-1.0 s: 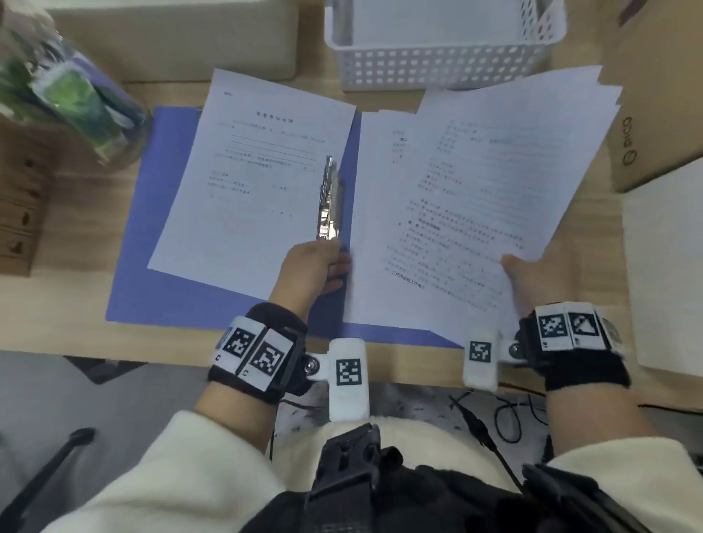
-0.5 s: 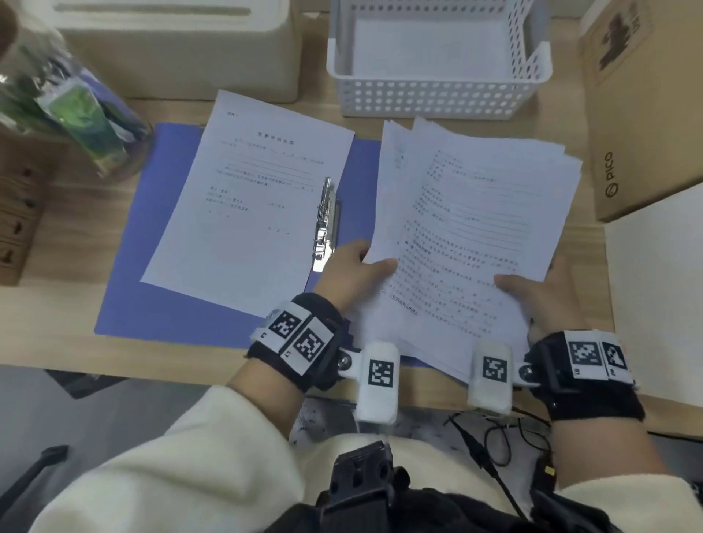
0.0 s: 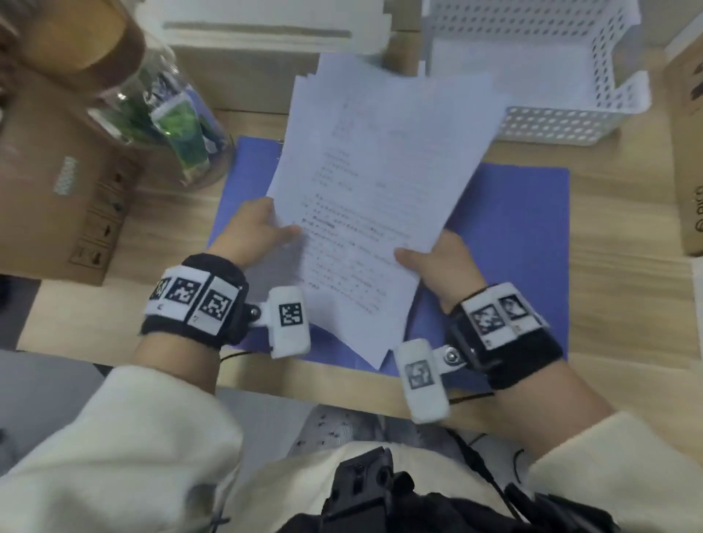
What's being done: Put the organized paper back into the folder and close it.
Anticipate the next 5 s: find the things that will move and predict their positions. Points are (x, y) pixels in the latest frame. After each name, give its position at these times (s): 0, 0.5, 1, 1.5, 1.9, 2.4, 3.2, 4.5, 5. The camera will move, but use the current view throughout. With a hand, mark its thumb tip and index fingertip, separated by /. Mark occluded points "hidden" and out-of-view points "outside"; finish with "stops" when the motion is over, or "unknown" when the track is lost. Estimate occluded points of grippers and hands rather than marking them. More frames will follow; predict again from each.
stack of printed white papers: (373, 203) (338, 227) (474, 74) (663, 203) outside (630, 225) (607, 193) (498, 267) (493, 272)
left hand: (307, 226)/(293, 228) (295, 213)/(289, 204) (330, 170)/(322, 118) (521, 205)/(524, 167) (570, 174)/(582, 133) (509, 221)/(517, 186) (483, 244)/(495, 221) (407, 233)/(405, 190) (408, 234)/(405, 191)
right hand: (396, 252)/(394, 228) (376, 257)/(374, 241) (482, 208)/(506, 169) outside outside (680, 253)/outside (619, 257)/(633, 241) (537, 285)/(538, 278) (537, 288)/(537, 278)

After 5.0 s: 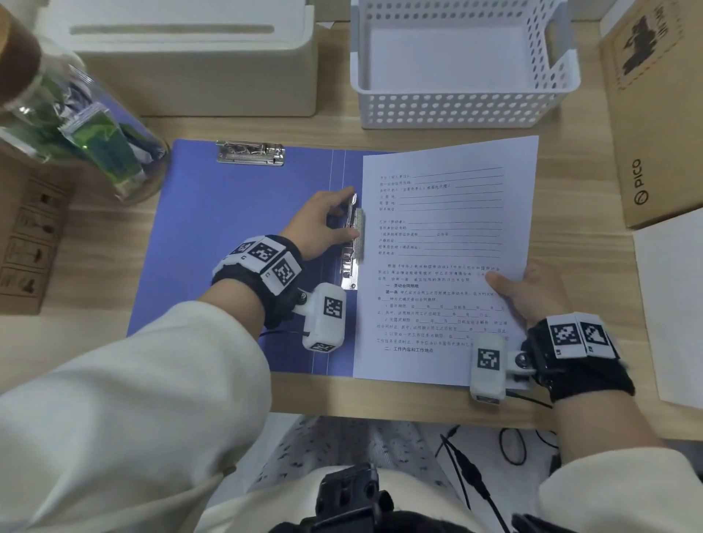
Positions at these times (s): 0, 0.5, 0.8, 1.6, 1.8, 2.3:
stack of printed white papers: (442, 262) (432, 260) (432, 261) (424, 266) stops
blue folder with metal clips: (335, 262) (335, 262) (335, 262) (335, 262) (335, 262) (359, 265)
left hand: (355, 231)/(350, 187) (344, 218)/(350, 214) (347, 264)/(350, 253) (324, 272)/(293, 220) (164, 270)/(116, 264) (215, 305)/(294, 231)
right hand: (486, 274)/(487, 264) (474, 272)/(478, 264) (475, 273)/(479, 265) (480, 258)/(538, 200) (437, 277)/(452, 240) (468, 277)/(498, 254)

